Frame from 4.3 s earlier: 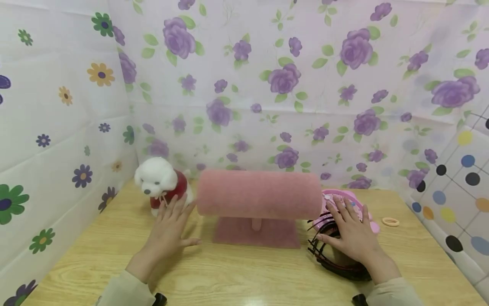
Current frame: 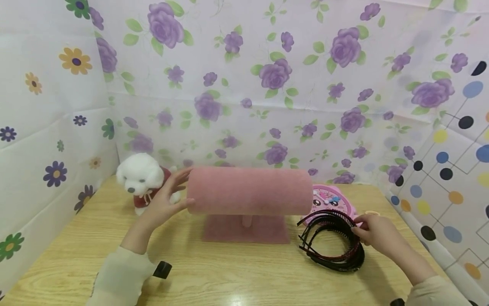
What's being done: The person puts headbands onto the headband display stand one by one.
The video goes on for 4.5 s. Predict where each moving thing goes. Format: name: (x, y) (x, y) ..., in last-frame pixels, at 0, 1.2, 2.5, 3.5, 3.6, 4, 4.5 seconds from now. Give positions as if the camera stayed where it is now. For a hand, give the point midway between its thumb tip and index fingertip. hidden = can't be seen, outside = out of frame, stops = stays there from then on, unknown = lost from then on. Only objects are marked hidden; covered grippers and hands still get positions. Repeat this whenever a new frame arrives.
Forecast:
dark red toothed headband: (352, 228) (346, 215) (335, 190) (311, 192) stops
right hand: (346, 225) (336, 207) (321, 174) (301, 172) (300, 172) (299, 171) (296, 174)

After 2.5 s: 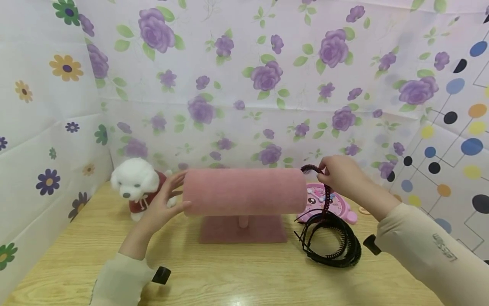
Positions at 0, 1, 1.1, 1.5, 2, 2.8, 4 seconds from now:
dark red toothed headband: (326, 187) (304, 190) (304, 190) (302, 191) (302, 189) (303, 188) (291, 190)
right hand: (314, 172) (294, 171) (293, 172) (292, 170) (290, 173) (294, 178) (283, 180)

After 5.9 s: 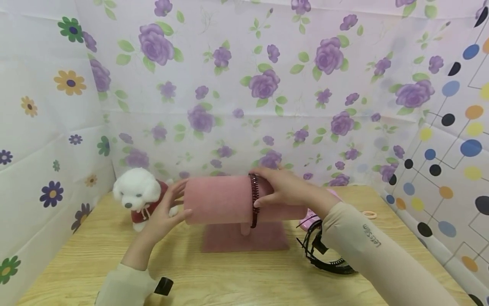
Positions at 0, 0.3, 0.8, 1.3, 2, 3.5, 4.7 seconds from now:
dark red toothed headband: (255, 197) (249, 198) (238, 198) (229, 198) (217, 199) (201, 201) (201, 200)
right hand: (248, 186) (243, 186) (232, 186) (222, 187) (210, 188) (196, 189) (229, 176)

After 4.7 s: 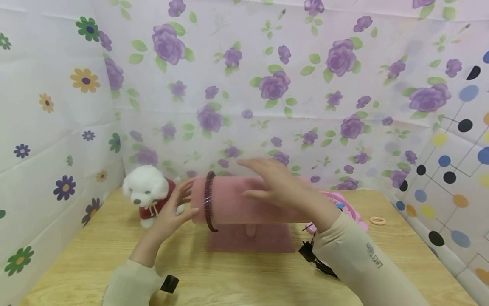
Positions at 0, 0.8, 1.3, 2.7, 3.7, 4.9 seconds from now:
black toothed headband: hidden hidden hidden (349, 235) (351, 232) (348, 223)
right hand: (238, 176) (278, 184) (303, 193) (340, 220) (340, 227) (340, 218)

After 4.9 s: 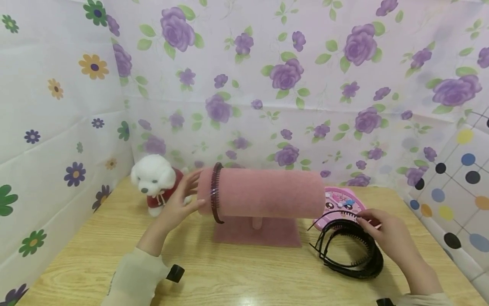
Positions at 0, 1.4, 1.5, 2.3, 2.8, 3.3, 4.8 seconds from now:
black toothed headband: (359, 221) (369, 196) (369, 194) (352, 183) (337, 195) (331, 192) (318, 193)
right hand: (350, 216) (353, 192) (354, 190) (334, 175) (320, 172) (314, 169) (302, 168)

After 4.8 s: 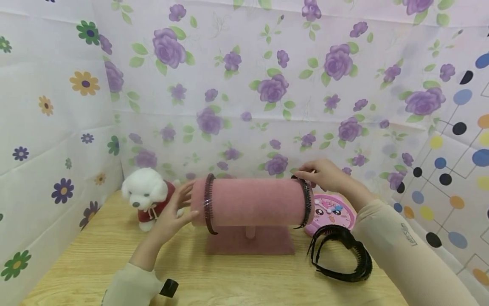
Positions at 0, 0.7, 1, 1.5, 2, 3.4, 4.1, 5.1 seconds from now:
black toothed headband: (307, 198) (303, 197) (302, 198) (302, 198) (299, 200) (269, 202) (252, 202) (235, 201)
right hand: (291, 175) (294, 179) (294, 188) (294, 195) (290, 193) (262, 193) (245, 194) (228, 194)

